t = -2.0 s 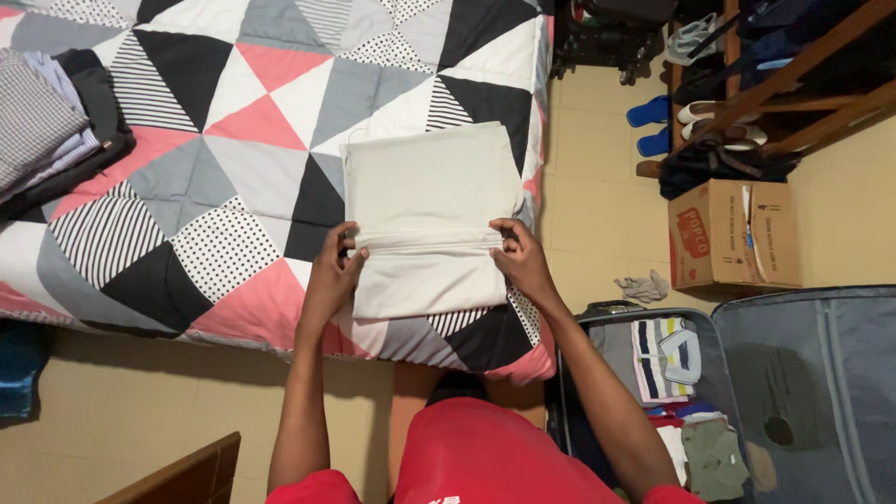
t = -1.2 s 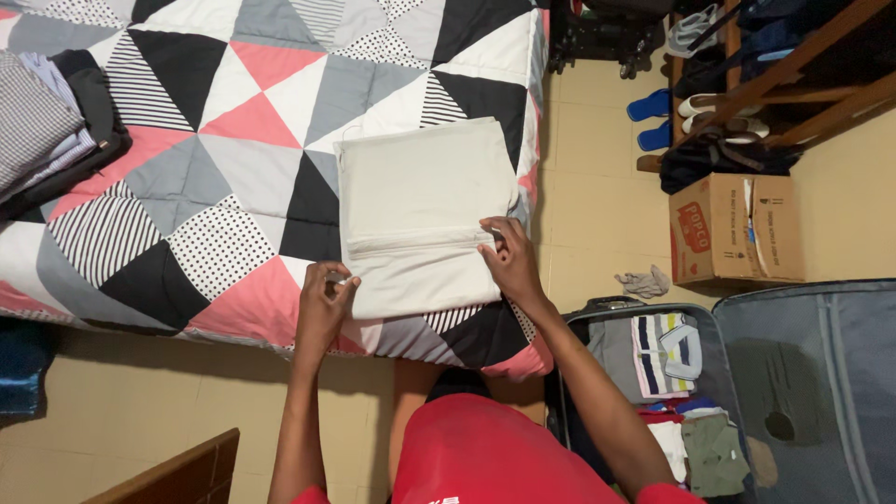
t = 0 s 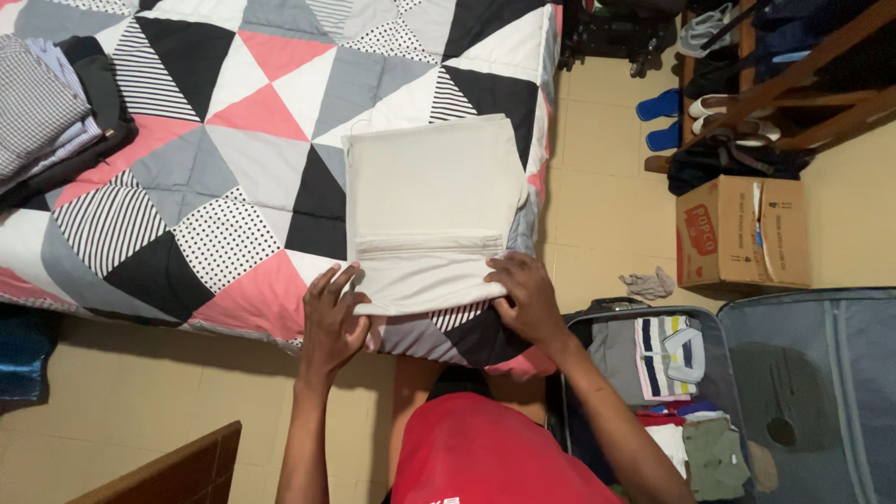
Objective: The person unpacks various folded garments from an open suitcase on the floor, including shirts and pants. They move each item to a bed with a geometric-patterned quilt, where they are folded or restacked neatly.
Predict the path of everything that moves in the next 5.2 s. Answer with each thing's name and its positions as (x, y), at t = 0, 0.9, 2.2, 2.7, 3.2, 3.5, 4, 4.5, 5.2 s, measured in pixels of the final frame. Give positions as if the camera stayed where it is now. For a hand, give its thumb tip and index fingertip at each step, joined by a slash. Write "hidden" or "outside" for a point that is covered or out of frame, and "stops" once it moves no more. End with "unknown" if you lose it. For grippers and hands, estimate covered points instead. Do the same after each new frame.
folded light gray pants: (431, 217) (414, 165) (231, 101) (162, 164) hidden hidden hidden hidden hidden
left hand: (362, 315)/(362, 297) (365, 153)/(330, 117) (135, 86)/(90, 48) (107, 190)/(45, 200) unknown
right hand: (501, 296)/(490, 274) (485, 158)/(505, 130) (430, 233)/(428, 210) (441, 236)/(440, 209) (550, 262)/(551, 244) (644, 324)/(653, 312) (688, 408)/(691, 400) (669, 386)/(676, 388) (683, 376)/(676, 378)

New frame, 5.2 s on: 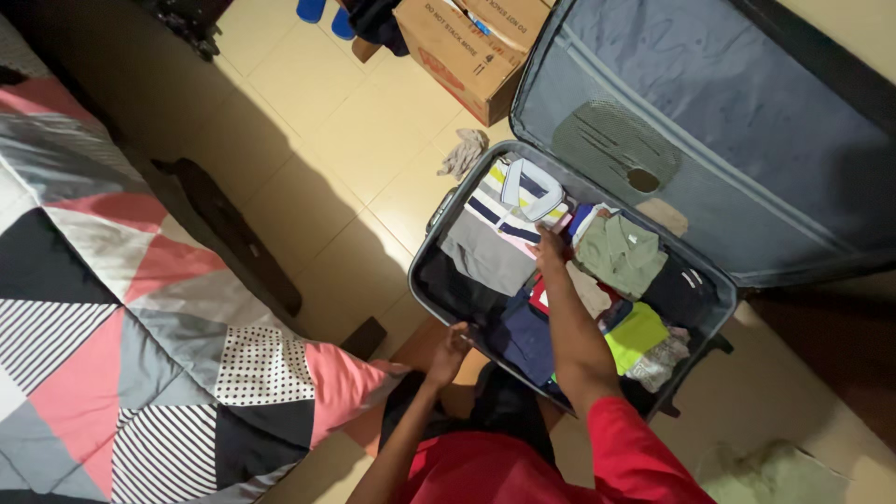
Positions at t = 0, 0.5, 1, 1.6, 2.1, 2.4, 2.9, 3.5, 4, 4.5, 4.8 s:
folded striped polo shirt: (519, 204) (517, 224) (519, 290) (447, 341) (273, 395) (117, 443) (123, 423) (118, 429) (109, 426) stops
left hand: (476, 334)/(469, 316) (476, 332)/(477, 314) (460, 317)/(459, 305) (374, 345)/(383, 314) (203, 441)/(201, 418) outside/(42, 484) (33, 490)/outside (27, 486)/(17, 483) (135, 433)/(106, 428) (407, 328)/(407, 312) (491, 318)/(492, 301)
right hand: (537, 216)/(540, 217) (522, 248)/(522, 239) (532, 309)/(527, 292) (507, 371)/(492, 331) (299, 377)/(299, 332) (123, 426)/(114, 374) (147, 371)/(133, 333) (143, 373)/(130, 335) (227, 364)/(221, 316) (483, 270)/(484, 253) (520, 272)/(520, 260)

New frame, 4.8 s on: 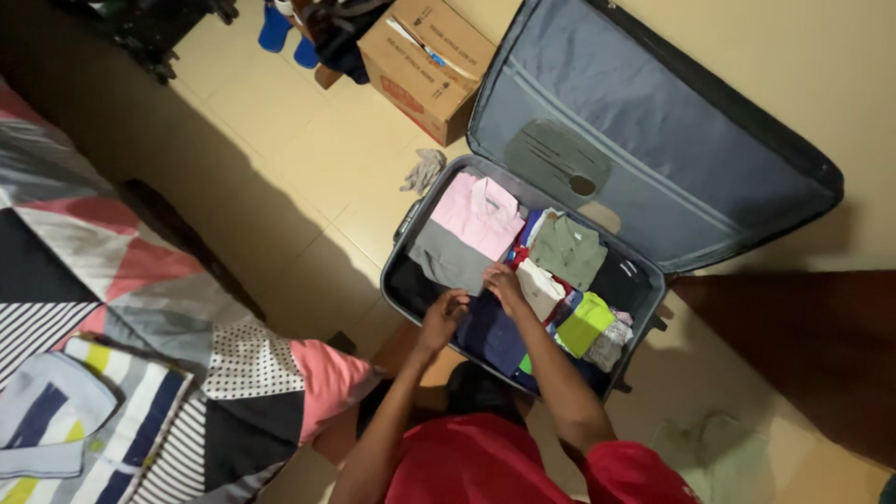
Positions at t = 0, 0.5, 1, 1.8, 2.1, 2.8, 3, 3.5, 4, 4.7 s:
folded pink collared shirt: (479, 214) (479, 214) (477, 209) (473, 276) (476, 284) (449, 333) (437, 339) (406, 345) (334, 366) (299, 388)
left hand: (465, 308)/(465, 292) (462, 331)/(461, 316) (444, 333)/(445, 320) (444, 317)/(440, 306) (406, 302)/(419, 295) (385, 344)/(394, 316) (367, 353)/(376, 328) (313, 373)/(333, 351) (252, 440)/(255, 395) (224, 479)/(205, 441)
right hand: (486, 267)/(485, 257) (481, 255)/(483, 244) (489, 230)/(494, 230) (495, 287)/(492, 276) (513, 311)/(501, 288) (493, 353)/(486, 304) (471, 360)/(468, 308) (424, 365)/(422, 311) (338, 376)/(332, 342) (300, 392)/(293, 357)

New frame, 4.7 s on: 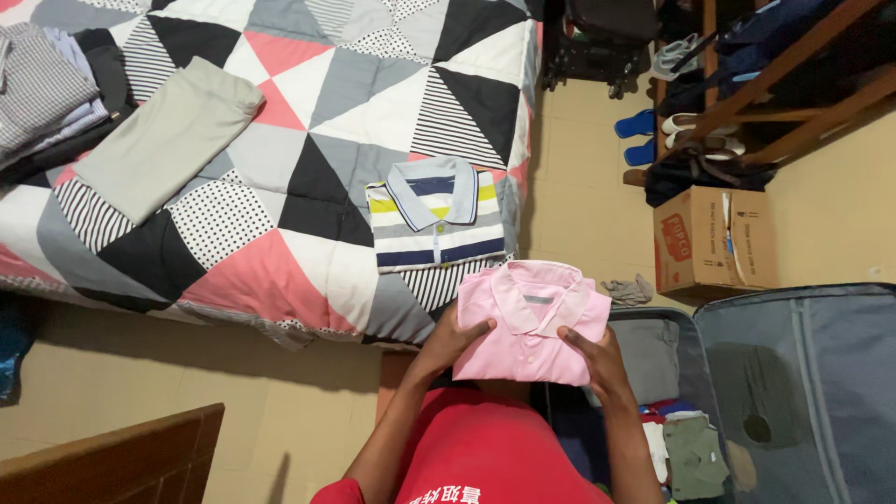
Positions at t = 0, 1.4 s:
folded pink collared shirt: (531, 325) (432, 209)
left hand: (495, 323)/(490, 292) (403, 224)/(362, 191)
right hand: (562, 331)/(563, 308) (471, 226)/(486, 188)

